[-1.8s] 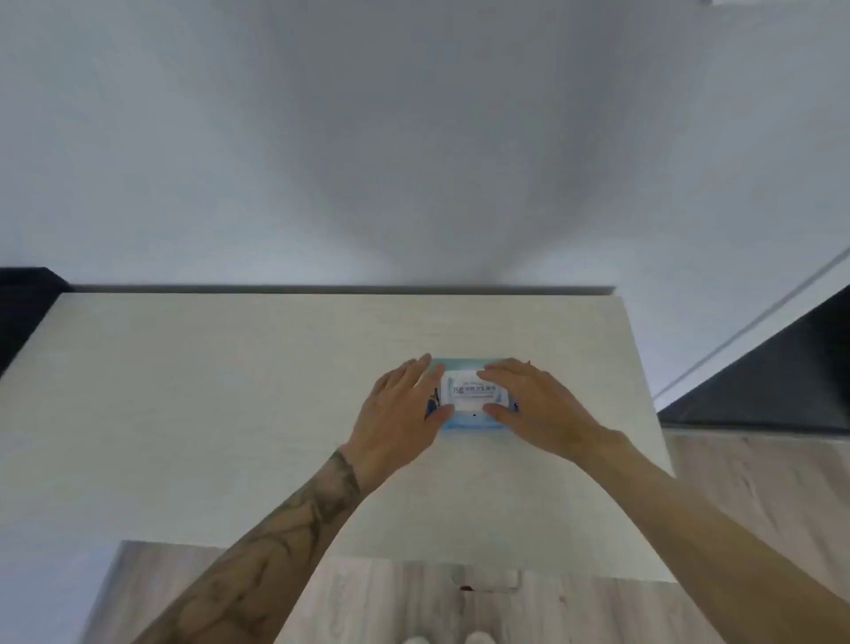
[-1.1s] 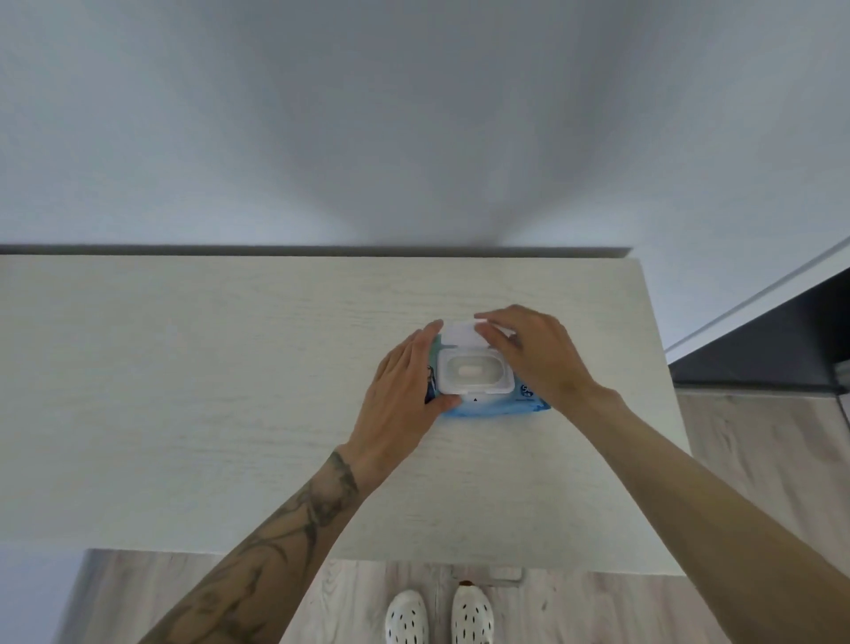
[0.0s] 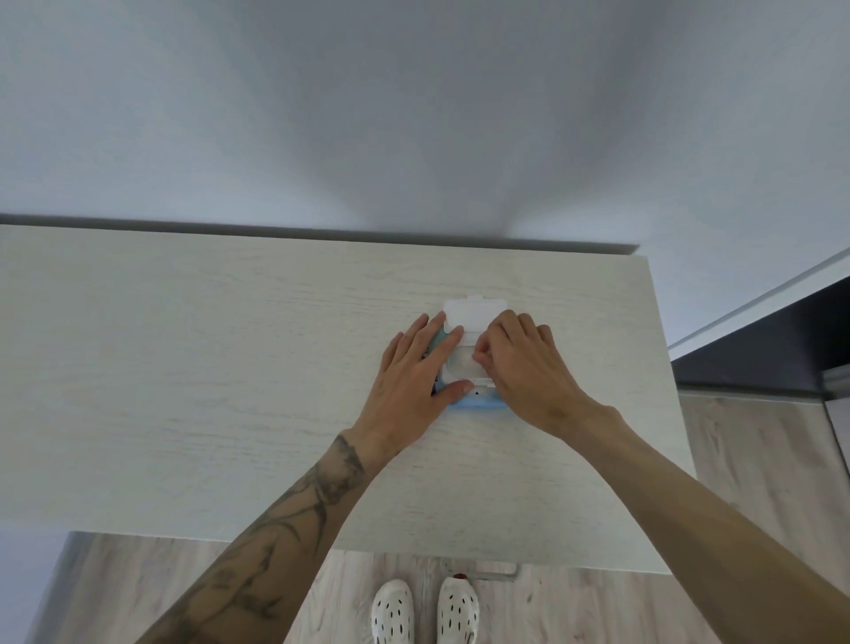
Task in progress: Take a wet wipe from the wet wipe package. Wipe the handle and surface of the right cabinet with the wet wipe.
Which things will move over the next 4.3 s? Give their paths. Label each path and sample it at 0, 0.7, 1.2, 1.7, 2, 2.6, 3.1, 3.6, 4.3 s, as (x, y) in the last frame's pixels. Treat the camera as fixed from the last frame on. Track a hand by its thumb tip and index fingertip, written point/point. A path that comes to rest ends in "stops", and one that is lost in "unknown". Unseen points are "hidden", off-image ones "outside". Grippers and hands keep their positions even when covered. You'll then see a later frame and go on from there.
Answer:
white wet wipe: (469, 363) (475, 356) (536, 347) (591, 368) (577, 388) (609, 590) outside (491, 600) (488, 586)
left hand: (470, 380)/(453, 322) (469, 379)/(452, 320) (470, 379)/(452, 311) (477, 373)/(471, 360) (477, 373)/(478, 353) (396, 522)/(400, 497) (390, 551)/(394, 512) (391, 539)/(391, 514) (387, 537)/(383, 513)
right hand: (482, 349)/(488, 349) (490, 343)/(491, 343) (596, 293)/(594, 290) (631, 316)/(637, 298) (609, 340)/(620, 326) (641, 556)/(658, 533) outside (508, 593)/(521, 591) (500, 580)/(498, 574)

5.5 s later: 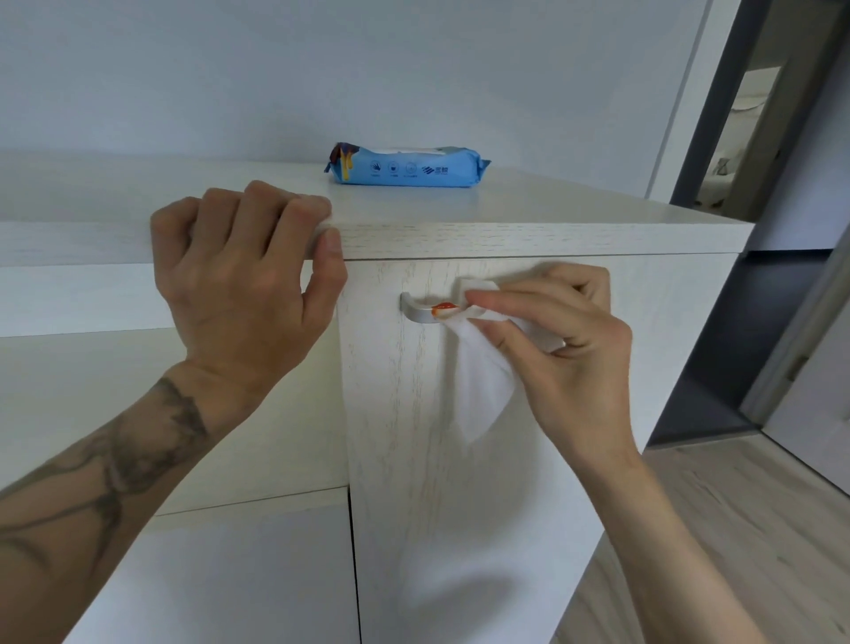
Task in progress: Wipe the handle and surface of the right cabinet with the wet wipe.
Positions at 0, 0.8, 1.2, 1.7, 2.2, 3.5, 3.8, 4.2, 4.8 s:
white wet wipe: (483, 359) (437, 358) (448, 359) (426, 370) (416, 365) (498, 370) (519, 383) (500, 386) (519, 376)
right hand: (483, 317)/(483, 294) (444, 312)/(435, 288) (461, 312)/(459, 292) (428, 312)/(421, 293) (423, 308)/(424, 296) (549, 311)/(534, 289) (544, 311)/(535, 291) (537, 314)/(530, 292) (550, 311)/(540, 292)

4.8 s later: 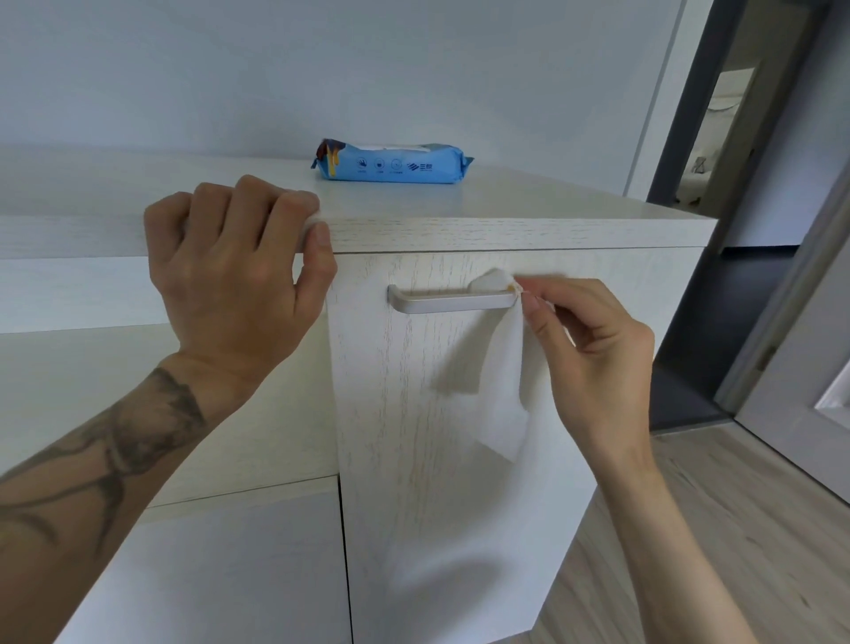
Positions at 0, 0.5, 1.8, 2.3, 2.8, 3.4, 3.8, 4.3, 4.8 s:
white wet wipe: (501, 364) (409, 373) (424, 381) (382, 369) (473, 395) (274, 495) (17, 623) outside outside
left hand: (296, 210)/(281, 202) (299, 212)/(284, 204) (297, 211)/(283, 205) (299, 211)/(285, 206) (300, 210)/(286, 205) (149, 403)/(153, 345) outside outside outside
right hand: (529, 302)/(520, 284) (453, 299)/(441, 280) (410, 304)/(409, 300) (392, 296)/(389, 296) (483, 314)/(483, 316) (306, 414)/(305, 418) (66, 538)/(56, 534) outside outside

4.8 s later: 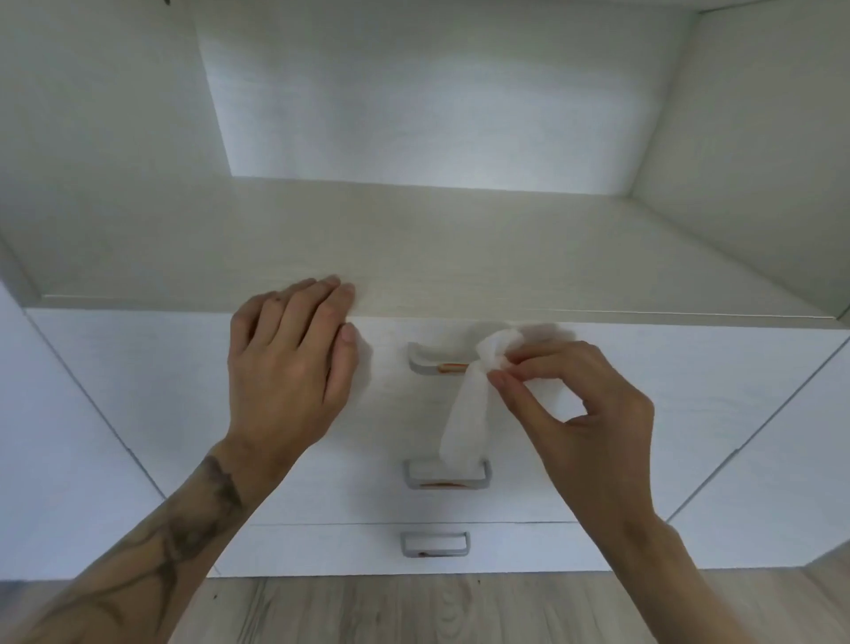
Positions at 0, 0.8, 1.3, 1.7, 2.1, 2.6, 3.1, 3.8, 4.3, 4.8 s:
white wet wipe: (473, 398) (452, 391) (475, 397) (412, 400) (402, 395) (459, 397) (416, 393) (497, 406) (505, 404) (505, 402)
right hand: (503, 377)/(515, 373) (484, 379)/(479, 365) (498, 379)/(501, 364) (437, 377)/(435, 362) (423, 368)/(422, 361) (482, 377)/(482, 365) (439, 375)/(436, 358) (530, 381)/(524, 359) (544, 372)/(533, 352) (541, 364)/(529, 349)

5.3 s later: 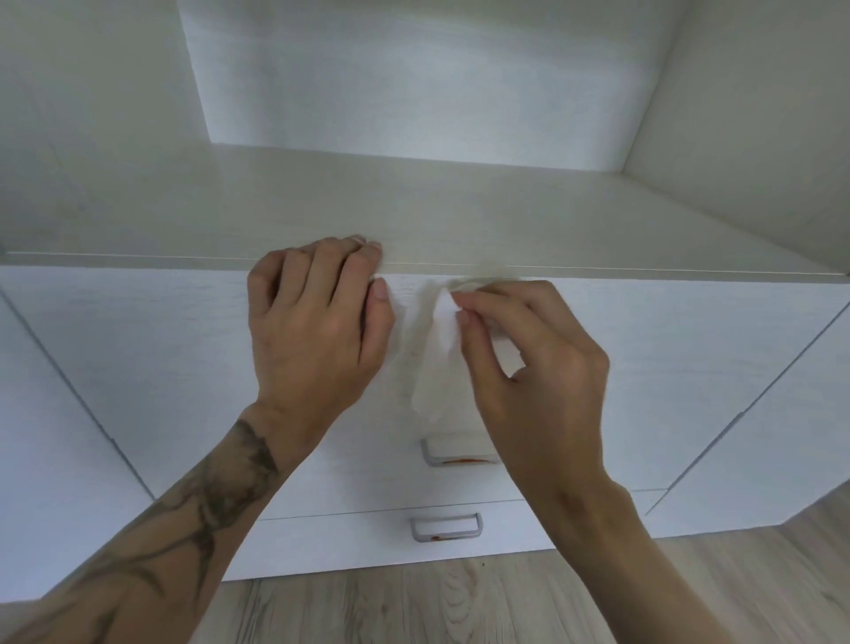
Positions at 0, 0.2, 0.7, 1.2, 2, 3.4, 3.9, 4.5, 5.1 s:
white wet wipe: (440, 348) (414, 316) (451, 327) (431, 321) (556, 425) (475, 467) (448, 474) (469, 465) (433, 460)
left hand: (362, 272)/(358, 247) (364, 274)/(360, 246) (364, 275)/(362, 247) (361, 274)/(360, 248) (350, 352)/(342, 287) (377, 423)/(363, 384) stops
right hand: (473, 313)/(461, 300) (440, 310)/(434, 306) (460, 322)/(460, 322) (456, 321)/(453, 321) (562, 422)/(561, 414) (488, 464)/(489, 452) (463, 464)/(464, 451) (478, 467)/(478, 453) (448, 466)/(446, 454)

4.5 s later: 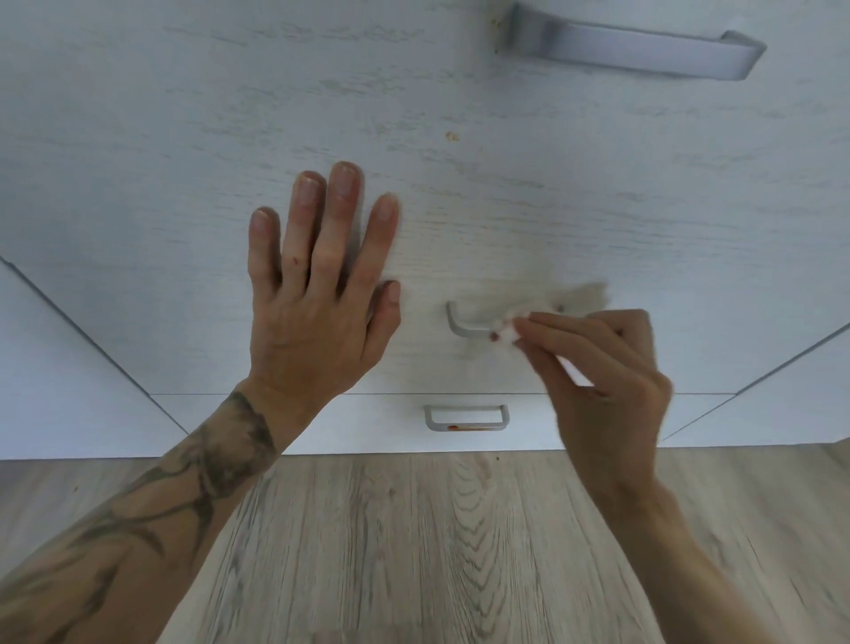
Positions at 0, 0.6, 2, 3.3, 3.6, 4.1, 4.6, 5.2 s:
white wet wipe: (511, 339) (463, 329) (532, 358) (478, 319) (454, 327) (457, 329) (457, 315) (452, 320)
right hand: (523, 341)/(525, 323) (483, 338)/(481, 321) (575, 310)/(578, 305) (491, 343)/(488, 329) (458, 322)/(457, 316) (458, 310)/(457, 310) (471, 325)/(470, 320) (456, 316)/(453, 311)

